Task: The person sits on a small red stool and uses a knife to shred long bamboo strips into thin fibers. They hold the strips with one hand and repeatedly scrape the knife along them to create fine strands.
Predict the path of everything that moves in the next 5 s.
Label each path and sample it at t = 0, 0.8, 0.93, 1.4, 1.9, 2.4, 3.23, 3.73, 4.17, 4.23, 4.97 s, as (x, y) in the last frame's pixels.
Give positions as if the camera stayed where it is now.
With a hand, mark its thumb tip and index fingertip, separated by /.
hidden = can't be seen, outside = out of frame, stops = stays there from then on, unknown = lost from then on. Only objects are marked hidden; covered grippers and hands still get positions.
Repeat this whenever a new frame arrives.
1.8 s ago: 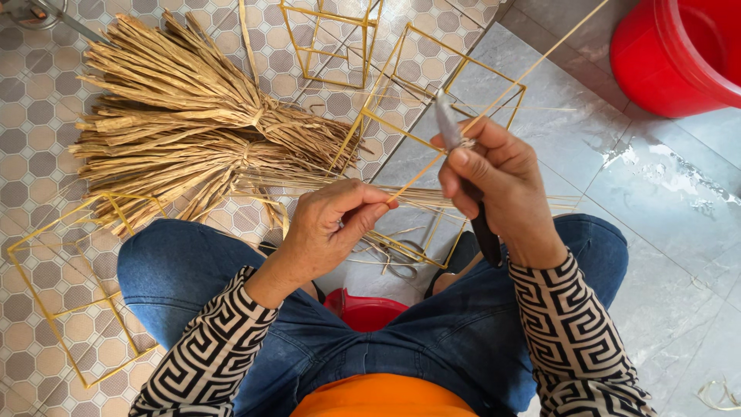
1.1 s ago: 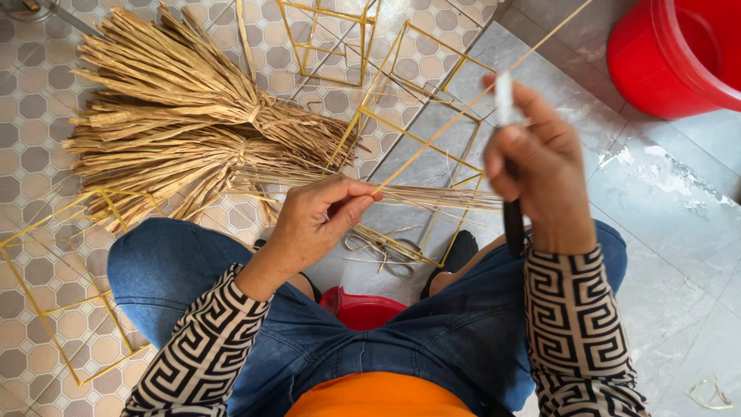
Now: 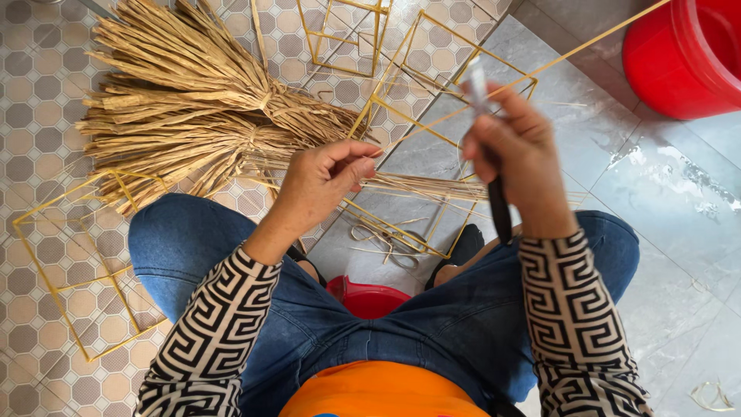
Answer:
black-handled knife: (491, 156) (478, 168) (447, 186) (478, 170) (508, 163) (440, 188) (517, 154) (588, 153) (499, 116) (490, 108) (467, 124)
thin bamboo strip: (523, 79) (489, 94) (483, 90) (500, 102) (516, 105) (474, 85) (532, 95) (480, 111) (469, 114) (461, 117) (455, 96)
left hand: (369, 163)/(377, 152) (381, 172)/(394, 172) (384, 174)/(397, 175) (379, 190)/(392, 193) (362, 192)/(373, 191) (398, 170)/(406, 171) (360, 190)/(369, 191) (336, 170)/(346, 161) (344, 137)/(355, 126) (344, 135)/(354, 120) unknown
right hand: (478, 120)/(466, 90) (468, 130)/(460, 94) (430, 155)/(422, 122) (463, 141)/(448, 125) (506, 127)/(499, 109) (420, 161)/(412, 140) (511, 117)/(505, 103) (613, 90)/(607, 82) (480, 124)/(488, 108) (471, 118)/(477, 108) (443, 94)/(451, 93)

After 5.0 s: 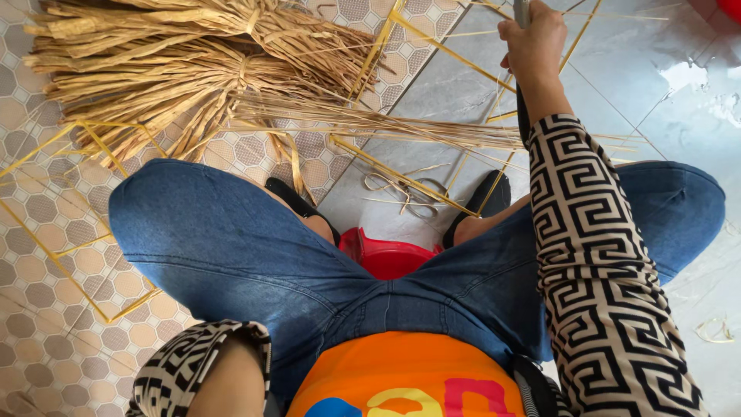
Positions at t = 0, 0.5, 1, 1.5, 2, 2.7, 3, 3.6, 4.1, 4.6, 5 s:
black-handled knife: (522, 52) (415, 132) (424, 133) (434, 113) (434, 136) (548, 123) (579, 125) (529, 167) (474, 311) (447, 308) (445, 305)
thin bamboo strip: (515, 14) (504, 24) stops
thin bamboo strip: hidden hidden hidden (383, 98) (317, 68) (168, 69) (254, 82) (332, 181) (392, 233) (407, 230) (408, 228)
right hand: (495, 10)/(505, 8) (390, 119)/(398, 114) (386, 115)/(392, 113) (393, 104)/(395, 99) (393, 127)/(391, 123) (519, 133)/(519, 127) (537, 114)/(538, 113) (508, 130)/(483, 113) (528, 346)/(432, 164) (465, 298)/(443, 193) (460, 291)/(434, 203)

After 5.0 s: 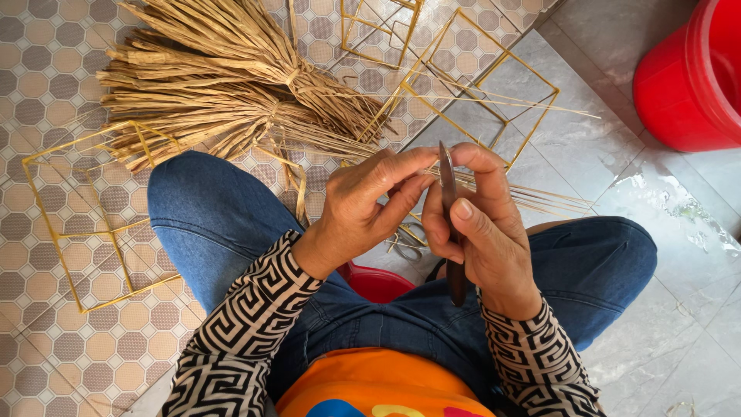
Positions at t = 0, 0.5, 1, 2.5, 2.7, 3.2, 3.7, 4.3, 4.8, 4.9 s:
black-handled knife: (452, 222) (449, 222) (448, 222) (436, 217) (448, 207) (504, 185) (604, 185) (629, 172) (511, 195) (503, 196)
thin bamboo strip: (431, 167) (430, 167) (429, 167) (407, 152) (416, 146) (431, 173) (466, 172) (561, 123) (466, 140) (460, 139)
left hand: (425, 177)/(431, 147) (426, 175)/(429, 147) (423, 173)/(426, 148) (409, 161)/(408, 148) (408, 166)/(413, 142) (419, 187)/(429, 184) (404, 210)/(416, 209) (447, 184)/(465, 158) (447, 160)/(467, 133) (440, 156)/(458, 130)
right hand: (464, 202)/(448, 154) (461, 200)/(446, 154) (460, 197)/(439, 153) (436, 181)/(419, 147) (452, 171)/(438, 135) (531, 138)/(518, 105) (658, 122)/(647, 145) (696, 133)/(695, 96) (535, 151)/(517, 91) (517, 153)/(497, 100)

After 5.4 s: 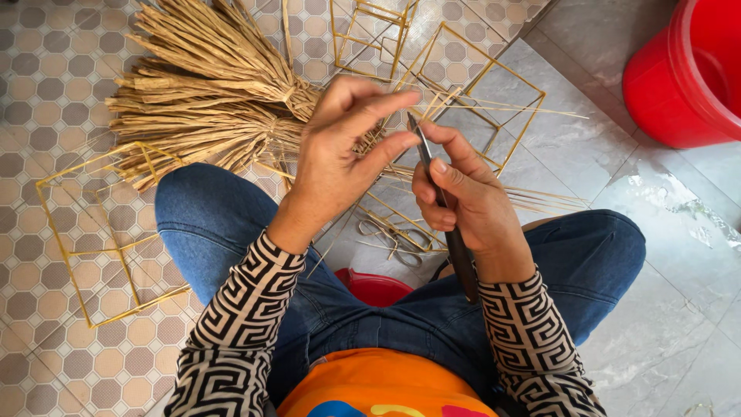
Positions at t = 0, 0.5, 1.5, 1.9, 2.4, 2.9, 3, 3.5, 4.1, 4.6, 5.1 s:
black-handled knife: (443, 208) (393, 229) (414, 216) (428, 202) (447, 190) (436, 190) (435, 191) (434, 205) stops
thin bamboo strip: (399, 156) (346, 142) (370, 125) (319, 161) (417, 166) (431, 160) (430, 161) (422, 172) (421, 185) stops
left hand: (409, 137)/(407, 97) (356, 96)/(354, 95) (385, 135)/(388, 126) (386, 157)/(392, 140) (397, 179)/(409, 163) (416, 180)/(418, 166) (412, 174)/(418, 166) (408, 180)/(409, 179) (411, 188)/(407, 192) (414, 190)/(409, 194) (403, 184)/(404, 192)
right hand: (441, 161)/(423, 131) (371, 189)/(354, 174) (396, 168)/(381, 152) (410, 183)/(413, 143) (433, 173)/(448, 125) (425, 178)/(440, 134) (424, 181)/(437, 137) (422, 191)/(422, 142) (424, 190)/(427, 161) (426, 186)/(429, 170) (424, 190)/(424, 161)

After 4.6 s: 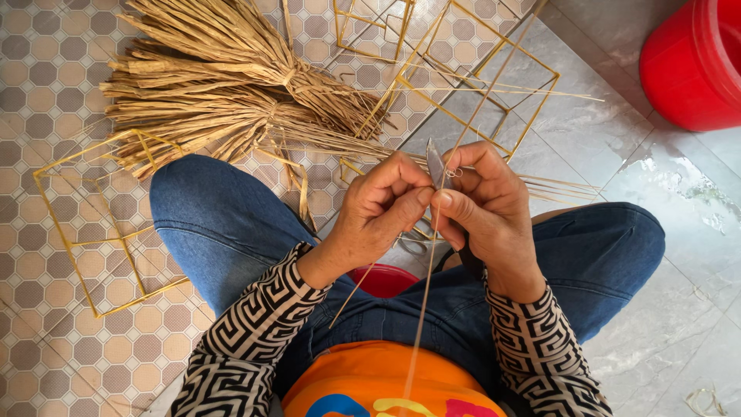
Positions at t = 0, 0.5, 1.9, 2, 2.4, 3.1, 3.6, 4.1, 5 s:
black-handled knife: (452, 208) (450, 209) (456, 203) (455, 204) (453, 206) (458, 201) (454, 203) (477, 187) (545, 186)
thin bamboo strip: (440, 188) (434, 188) (446, 178) (444, 179) (429, 189) (443, 180) (428, 180) (445, 169) (503, 168)
left hand: (428, 192)/(422, 196) (416, 185)/(417, 193) (434, 188)/(429, 186) (432, 189)/(427, 186) (414, 182)/(417, 190) (432, 181)/(428, 180) (424, 182)/(422, 188) (423, 183)/(425, 189) (436, 209)/(444, 225)
right hand: (442, 189)/(445, 169) (440, 193)/(440, 159) (441, 181)/(438, 157) (440, 182)/(438, 156) (438, 191)/(436, 149) (441, 178)/(438, 149) (439, 182)/(437, 143) (462, 159)/(459, 121) (542, 151)/(548, 131)

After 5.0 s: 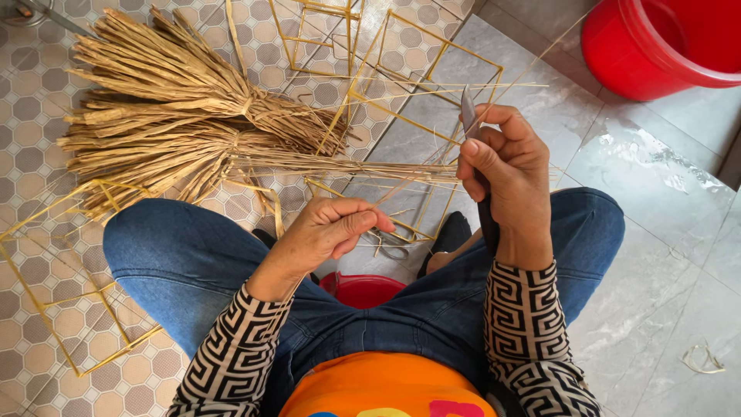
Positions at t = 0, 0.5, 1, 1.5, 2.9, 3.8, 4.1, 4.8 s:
black-handled knife: (479, 174) (543, 150) (429, 186) (432, 187) (439, 177) (433, 156) (443, 150) (419, 140)
thin bamboo strip: (434, 162) (457, 146) (378, 183) (383, 185) (368, 146) (425, 104) (449, 101) (420, 98)
left hand: (374, 215)/(389, 230) (361, 214)/(376, 226) (374, 212)/(387, 211) (369, 203)/(383, 204) (339, 171)/(346, 155) (327, 176)/(324, 148) (288, 172)/(285, 151) (305, 172)/(309, 157)
right hand: (468, 138)/(471, 117) (548, 101)/(550, 89) (402, 156)/(404, 147) (408, 144)/(409, 151) (422, 130)/(418, 130) (425, 88)/(419, 93) (465, 75)/(457, 74) (428, 80)/(423, 80)

